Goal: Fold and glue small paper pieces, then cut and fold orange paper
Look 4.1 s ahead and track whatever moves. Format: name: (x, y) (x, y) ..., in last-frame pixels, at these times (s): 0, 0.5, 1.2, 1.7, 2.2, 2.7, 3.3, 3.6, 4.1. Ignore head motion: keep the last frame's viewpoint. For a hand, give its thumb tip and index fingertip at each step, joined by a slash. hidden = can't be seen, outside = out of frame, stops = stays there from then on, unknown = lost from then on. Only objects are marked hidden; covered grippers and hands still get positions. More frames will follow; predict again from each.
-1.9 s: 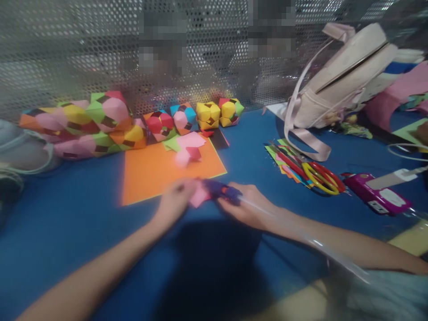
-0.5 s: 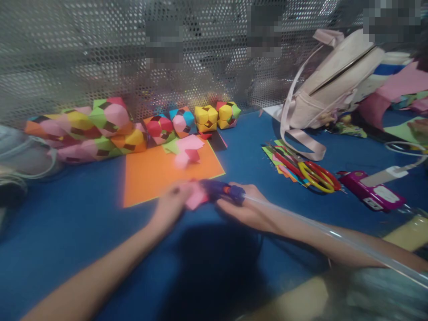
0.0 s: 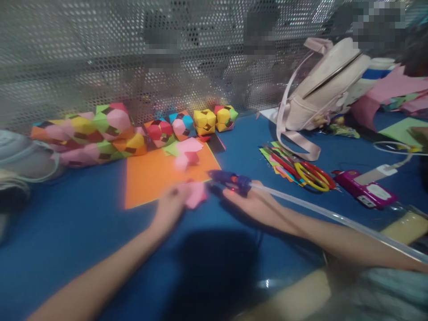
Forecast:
dark blue hot glue gun: (231, 182) (246, 176) stops
pink and red folded paper piece: (196, 194) (204, 204) (218, 222) (218, 225) (217, 226) (218, 230) (221, 236) (212, 207) (218, 219)
right hand: (224, 191)/(221, 189) (240, 185)/(240, 180) (224, 219)/(226, 211) (218, 218)/(220, 213) (223, 213)/(218, 218) (220, 215)/(217, 214) (220, 215)/(221, 222) (219, 207)/(219, 203) (220, 207)/(224, 215)

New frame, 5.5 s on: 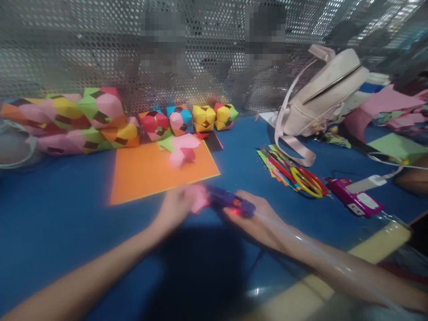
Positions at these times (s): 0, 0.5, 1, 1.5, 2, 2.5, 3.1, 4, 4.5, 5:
dark blue hot glue gun: (231, 202) (228, 202) (228, 201) (228, 202) (228, 201) (230, 199) (248, 188) (251, 179) stops
pink and red folded paper piece: (199, 198) (202, 200) (202, 200) (202, 202) (202, 201) (202, 200) (201, 199) (203, 210) (209, 219) (209, 222)
left hand: (198, 196)/(203, 201) (200, 198)/(204, 202) (201, 198)/(206, 202) (201, 197)/(205, 203) (202, 197)/(204, 204) (200, 198)/(203, 205) (199, 196)/(203, 201) (206, 205)/(204, 201) (203, 206)/(202, 209) (204, 207)/(204, 212)
right hand: (227, 209)/(231, 211) (229, 208)/(232, 211) (228, 206)/(234, 209) (228, 206)/(233, 208) (228, 207)/(234, 208) (227, 205)/(233, 206) (240, 194)/(237, 193) (220, 214)/(222, 206) (214, 209)/(212, 206) (220, 208)/(211, 214)

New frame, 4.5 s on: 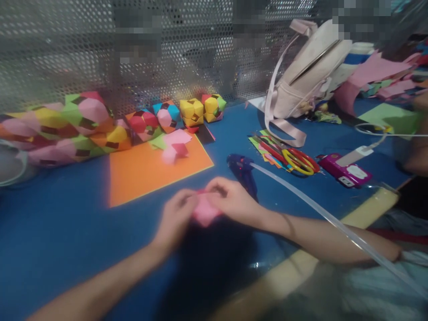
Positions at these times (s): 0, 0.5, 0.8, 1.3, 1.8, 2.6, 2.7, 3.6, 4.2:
dark blue hot glue gun: (240, 165) (240, 165) (240, 165) (240, 165) (240, 165) (242, 167) (241, 166) (216, 191) (216, 191)
pink and red folded paper piece: (205, 209) (205, 211) (205, 212) (206, 205) (205, 206) (193, 190) stops
left hand: (198, 197)/(198, 200) (200, 198)/(200, 202) (200, 199)/(199, 202) (196, 201)/(194, 200) (207, 199)/(205, 199) (192, 188)/(189, 189) (191, 188)/(188, 190) (185, 190)/(191, 188) (186, 192)/(190, 192)
right hand: (208, 198)/(206, 196) (214, 197)/(206, 203) (210, 198)/(204, 199) (208, 195)/(206, 196) (208, 196)/(212, 201) (245, 184)/(253, 181) (239, 179)/(241, 173) (217, 197)/(220, 197) (218, 197)/(222, 197)

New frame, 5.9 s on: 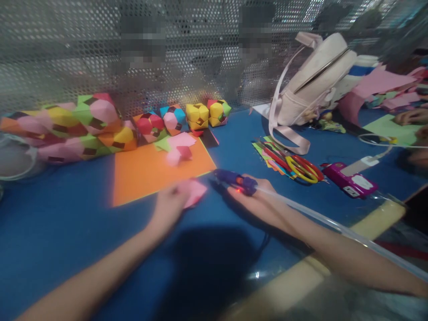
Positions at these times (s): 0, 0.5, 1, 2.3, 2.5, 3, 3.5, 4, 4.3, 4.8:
dark blue hot glue gun: (236, 182) (241, 172) (240, 171) (240, 171) (240, 171) (240, 171) (240, 171) (240, 171) (240, 171) (242, 175)
pink and red folded paper piece: (194, 193) (196, 198) (204, 210) (206, 218) (208, 220) (205, 221) (211, 219) (209, 209) (199, 198) (218, 235)
left hand: (191, 192)/(192, 193) (196, 195)/(196, 193) (206, 205)/(200, 203) (204, 204)/(203, 205) (206, 208)/(204, 210) (201, 207)/(200, 210) (205, 212)/(208, 216) (201, 205)/(199, 204) (196, 196)/(194, 190) (219, 225)/(220, 221)
right hand: (231, 187)/(233, 189) (240, 187)/(253, 189) (210, 202)/(210, 199) (208, 206)/(209, 206) (212, 205)/(213, 213) (210, 216)/(209, 214) (215, 208)/(216, 213) (212, 205)/(209, 199) (222, 216)/(220, 213) (245, 186)/(251, 188)

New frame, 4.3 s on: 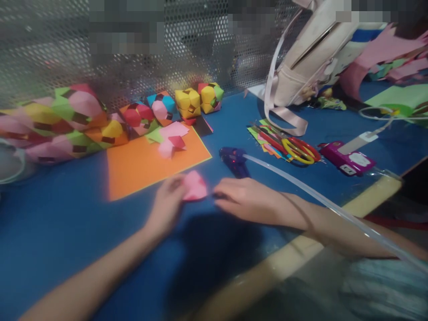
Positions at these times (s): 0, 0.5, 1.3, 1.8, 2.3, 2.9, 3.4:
dark blue hot glue gun: (233, 158) (235, 161) (42, 177) (47, 194) (43, 195) (47, 195) (47, 195)
pink and red folded paper piece: (194, 187) (213, 221) (110, 314) outside outside (167, 193) (200, 165)
left hand: (190, 186)/(188, 180) (213, 212)/(214, 208) (117, 286)/(128, 267) unknown
right hand: (217, 204)/(214, 201) (239, 172)/(246, 174) outside/(40, 207) (11, 227)/(43, 225) (22, 227)/(49, 224) (163, 174)/(169, 183) (205, 157)/(207, 159)

